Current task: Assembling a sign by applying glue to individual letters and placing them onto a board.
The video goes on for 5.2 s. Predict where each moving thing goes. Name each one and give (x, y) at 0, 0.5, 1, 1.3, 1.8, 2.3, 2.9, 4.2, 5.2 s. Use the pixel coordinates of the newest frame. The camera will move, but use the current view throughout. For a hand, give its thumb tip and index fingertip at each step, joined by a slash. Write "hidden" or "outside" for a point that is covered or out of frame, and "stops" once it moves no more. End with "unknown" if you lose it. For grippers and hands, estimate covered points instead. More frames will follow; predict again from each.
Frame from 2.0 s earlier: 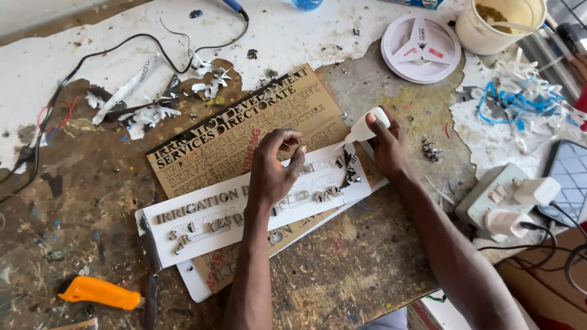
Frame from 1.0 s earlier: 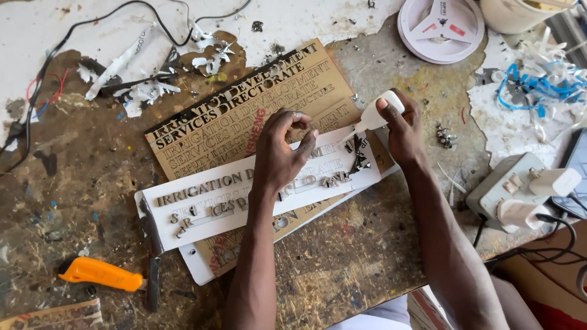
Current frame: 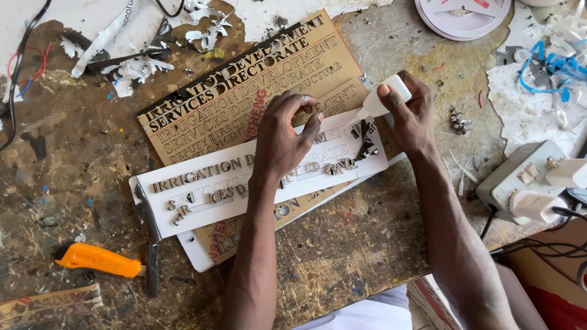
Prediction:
right hand: (376, 87)/(380, 99) (376, 87)/(381, 100) (376, 87)/(380, 101) (373, 86)/(377, 100) (378, 84)/(382, 97) (378, 86)/(381, 99) (380, 83)/(382, 97) (380, 82)/(383, 96) (387, 81)/(390, 94)

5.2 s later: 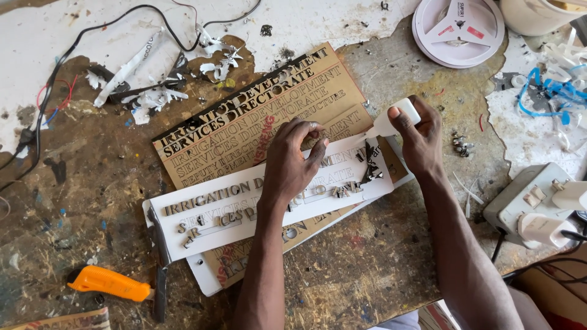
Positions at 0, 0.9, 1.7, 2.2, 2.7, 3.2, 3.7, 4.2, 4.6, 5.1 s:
small white glue bottle: (394, 118) (392, 123) (395, 121) (427, 91) (417, 95) (418, 95) (419, 90) (421, 109) (404, 122) (396, 123)
right hand: (388, 107)/(392, 119) (385, 112)/(389, 121) (389, 113)/(391, 119) (433, 90)/(430, 86) (401, 102)/(419, 88) (428, 105)/(441, 98) (403, 94)/(418, 78) (413, 112)/(421, 100) (398, 115)/(399, 116) (385, 117)/(391, 122)

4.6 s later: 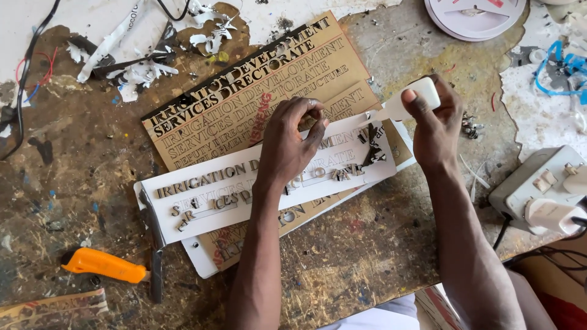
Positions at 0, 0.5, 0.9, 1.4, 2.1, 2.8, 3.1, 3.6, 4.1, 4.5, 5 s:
small white glue bottle: (411, 100) (403, 102) (401, 102) (402, 101) (401, 102) (440, 73) stops
small cut-out letter E: (319, 116) (318, 115) (319, 115) (319, 115) (318, 114) (319, 114) (319, 114) (321, 115) (333, 120) (334, 127) (339, 127)
left hand: (324, 120)/(322, 110) (324, 121)/(323, 110) (326, 120)/(323, 110) (326, 120)/(323, 110) (325, 120)/(323, 110) (325, 120)/(323, 111) (324, 120)/(323, 111) (324, 120)/(322, 114) (333, 126)/(332, 116) (335, 132)/(335, 122) (333, 125)/(331, 115)
right hand: (405, 93)/(406, 93) (391, 95)/(397, 100) (388, 95)/(395, 102) (388, 95)/(394, 103) (388, 95)/(396, 104) (422, 82)/(452, 68) (421, 78)/(448, 63) (479, 79)/(502, 70) (349, 125)/(344, 116) (344, 126)/(342, 122) (356, 130)/(350, 121)

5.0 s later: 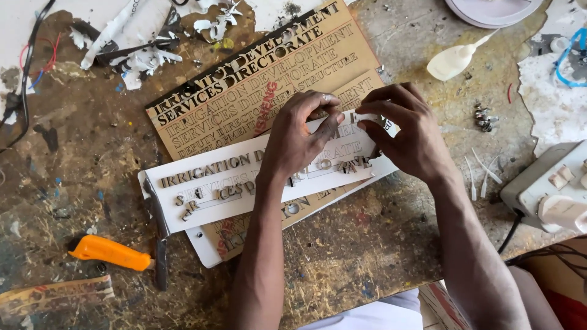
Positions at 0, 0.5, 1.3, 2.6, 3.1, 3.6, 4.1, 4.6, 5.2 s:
small cut-out letter E: (347, 117) (343, 126) stops
right hand: (364, 121)/(358, 111) (357, 131)/(348, 123) (352, 132)/(346, 123) (353, 132)/(348, 123) (350, 135)/(346, 123) (351, 134)/(346, 123) (351, 135)/(346, 123) (350, 137)/(346, 120) (350, 130)/(347, 120)

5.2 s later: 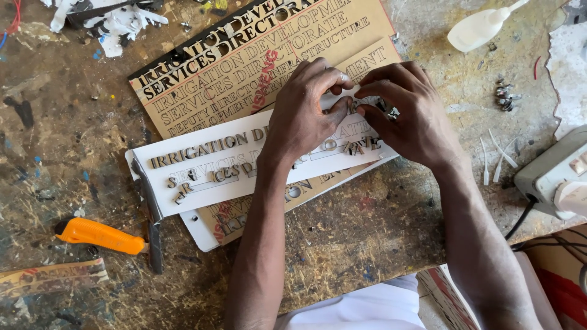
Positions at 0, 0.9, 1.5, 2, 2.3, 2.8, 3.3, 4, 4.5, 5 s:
left hand: (350, 101)/(347, 90) (351, 105)/(349, 95) stops
right hand: (359, 108)/(357, 95) (361, 109)/(360, 102) (360, 110)/(357, 104) (359, 109)/(364, 108) (360, 109)/(365, 110) (369, 100)/(364, 99) (366, 106)/(362, 101) (368, 104)/(362, 105) (369, 108)/(365, 110) (370, 107)/(365, 111)

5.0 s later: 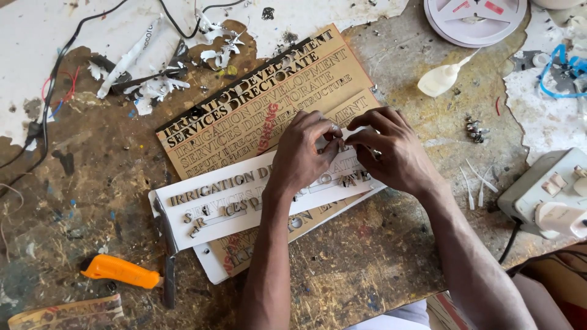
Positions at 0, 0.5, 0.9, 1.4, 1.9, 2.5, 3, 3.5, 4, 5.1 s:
right hand: (357, 145)/(353, 148) (356, 152)/(350, 153) (355, 153)/(350, 154) (359, 149)/(356, 153) (357, 152)/(356, 156) (357, 151)/(356, 154) (358, 149)/(353, 151) (395, 114)/(379, 114) (454, 93)/(448, 91) (462, 93)/(489, 76)

